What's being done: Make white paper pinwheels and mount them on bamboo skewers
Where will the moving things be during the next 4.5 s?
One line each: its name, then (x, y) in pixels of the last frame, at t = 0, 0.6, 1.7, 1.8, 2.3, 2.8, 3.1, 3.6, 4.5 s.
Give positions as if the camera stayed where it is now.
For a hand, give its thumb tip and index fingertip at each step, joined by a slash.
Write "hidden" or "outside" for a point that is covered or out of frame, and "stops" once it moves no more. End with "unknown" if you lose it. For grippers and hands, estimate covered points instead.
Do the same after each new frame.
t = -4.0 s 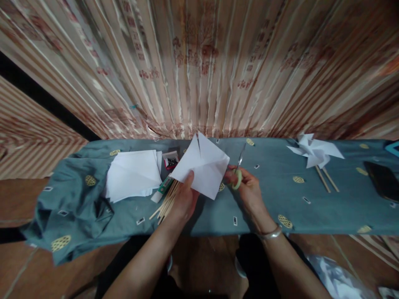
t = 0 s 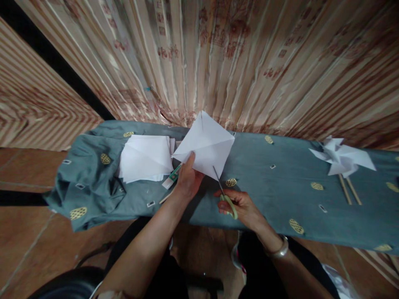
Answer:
white paper square with diagonal slits: (205, 146) (210, 150) (214, 154) (214, 154) (217, 156) (216, 156) (218, 157) (217, 158) (226, 176)
green-handled scissors: (223, 194) (224, 193) (225, 192) (225, 192) (227, 192) (227, 192) (227, 193) (227, 193) (284, 177)
left hand: (194, 153)/(197, 147) (199, 156)/(202, 151) (201, 158)/(206, 154) (201, 158)/(207, 154) (204, 161)/(208, 157) (204, 161)/(208, 159) (205, 162)/(209, 158) (205, 161)/(209, 158) (214, 170)/(215, 166)
right hand: (217, 204)/(214, 199) (218, 202)/(215, 197) (218, 200)/(216, 196) (217, 201)/(217, 197) (219, 199)/(219, 198) (217, 199)/(220, 198) (219, 199)/(220, 199) (219, 200)/(219, 199) (264, 186)/(268, 173)

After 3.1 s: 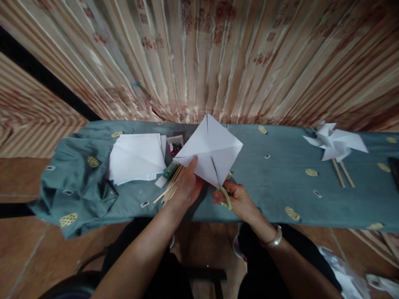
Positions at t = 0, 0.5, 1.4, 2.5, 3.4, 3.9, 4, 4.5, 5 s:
white paper square with diagonal slits: (209, 151) (209, 152) (218, 170) (244, 159) (198, 145) (205, 150) (205, 150) (202, 148) (201, 147)
green-handled scissors: (221, 187) (220, 187) (277, 166) (279, 162) (226, 206) (227, 202) stops
left hand: (197, 157)/(201, 152) (197, 157)/(201, 153) (206, 165)/(207, 160) (231, 175)/(233, 163) (204, 158)/(192, 148) (211, 163)/(205, 165) (212, 163)/(205, 162) (210, 162)/(202, 160) (208, 162)/(200, 155)
right hand: (212, 194)/(215, 193) (212, 195)/(213, 194) (257, 177)/(262, 164) (259, 162)/(263, 161) (221, 220)/(215, 212) (221, 215)/(215, 208) stops

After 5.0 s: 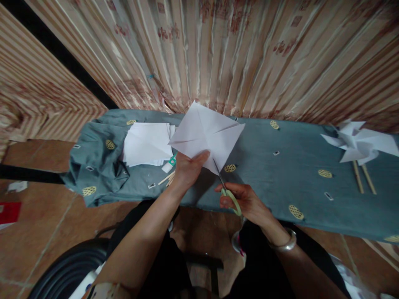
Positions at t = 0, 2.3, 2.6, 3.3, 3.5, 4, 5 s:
white paper square with diagonal slits: (206, 136) (215, 147) (216, 146) (217, 148) (217, 147) (216, 147) (223, 153)
green-handled scissors: (225, 189) (234, 185) (235, 184) (235, 184) (236, 184) (235, 183) (296, 197)
left hand: (211, 150)/(204, 144) (218, 161)/(210, 153) (218, 161)/(211, 153) (220, 162)/(213, 156) (220, 163)/(212, 155) (220, 162)/(211, 155) (231, 166)/(223, 150)
right hand: (218, 200)/(217, 194) (218, 195)/(216, 191) (218, 193)/(216, 191) (219, 192)/(216, 191) (219, 192)/(216, 190) (218, 191)/(218, 193) (264, 192)/(268, 185)

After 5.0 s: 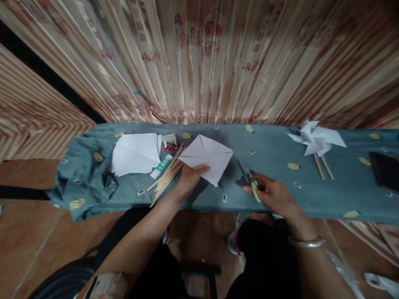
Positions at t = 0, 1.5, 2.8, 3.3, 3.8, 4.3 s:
white paper square with diagonal slits: (206, 157) (203, 166) stops
green-handled scissors: (252, 183) (241, 166) stops
green and white glue stick: (163, 166) hidden (163, 165) (164, 160) (160, 162) (187, 174)
white glue stick cap: (155, 174) (155, 174) hidden hidden hidden (179, 180)
left hand: (211, 167)/(205, 153) (179, 172)/(180, 159) (158, 173)/(160, 165) (170, 171)/(174, 164) (159, 169)/(160, 164) (188, 182)/(189, 172)
right hand: (244, 187)/(248, 182) (229, 170)/(225, 164) (216, 174)/(212, 169) (217, 174)/(213, 170) (212, 172)/(208, 170) (189, 170)/(190, 169)

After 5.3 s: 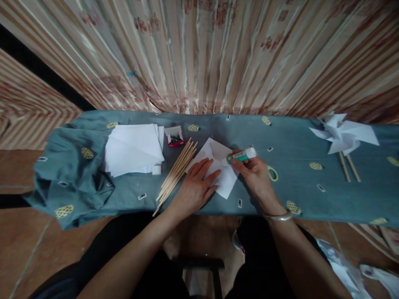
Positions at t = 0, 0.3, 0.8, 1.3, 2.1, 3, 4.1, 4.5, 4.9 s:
green and white glue stick: (241, 156) (234, 156) (230, 156) (226, 159) (225, 163) (229, 161) (226, 159) (252, 156) (246, 159)
left hand: (216, 186)/(220, 173) (223, 191)/(222, 175) (223, 192)/(221, 175) (224, 193)/(222, 174) (223, 194)/(221, 176) (223, 194)/(222, 174) (223, 194)/(222, 174) (216, 188)/(216, 169) (161, 169)/(157, 163)
right hand: (231, 160)/(232, 155) (223, 161)/(225, 157) (219, 162)/(223, 159) (216, 165)/(219, 159) (217, 169)/(217, 163) (220, 166)/(221, 161) (216, 167)/(218, 161) (250, 153)/(241, 156) (247, 156)/(240, 158)

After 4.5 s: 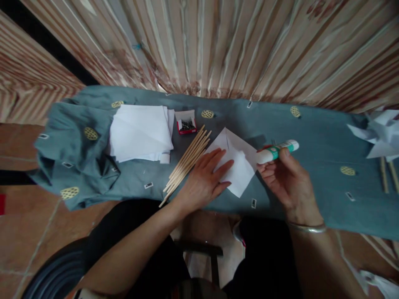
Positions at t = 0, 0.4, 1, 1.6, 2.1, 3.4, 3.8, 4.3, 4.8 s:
green and white glue stick: (277, 152) (269, 155) (245, 159) (244, 156) (234, 160) (176, 152) stops
white glue stick cap: (165, 158) (163, 156) (204, 160) (211, 157) (213, 162) (163, 160) stops
left hand: (230, 183)/(230, 163) (169, 157)/(165, 150) (206, 164)/(204, 155) (216, 167)/(215, 154) (212, 169)/(214, 155) (179, 164)/(174, 149) (227, 187)/(231, 180) (225, 181)/(227, 179) (227, 177)/(228, 176)
right hand: (278, 148)/(263, 151) (273, 152)/(262, 154) (248, 158)/(240, 155) (250, 155)/(243, 151) (240, 163)/(239, 155) (255, 184)/(247, 171) (250, 189)/(238, 175) (242, 186)/(237, 178) (238, 171)/(236, 173)

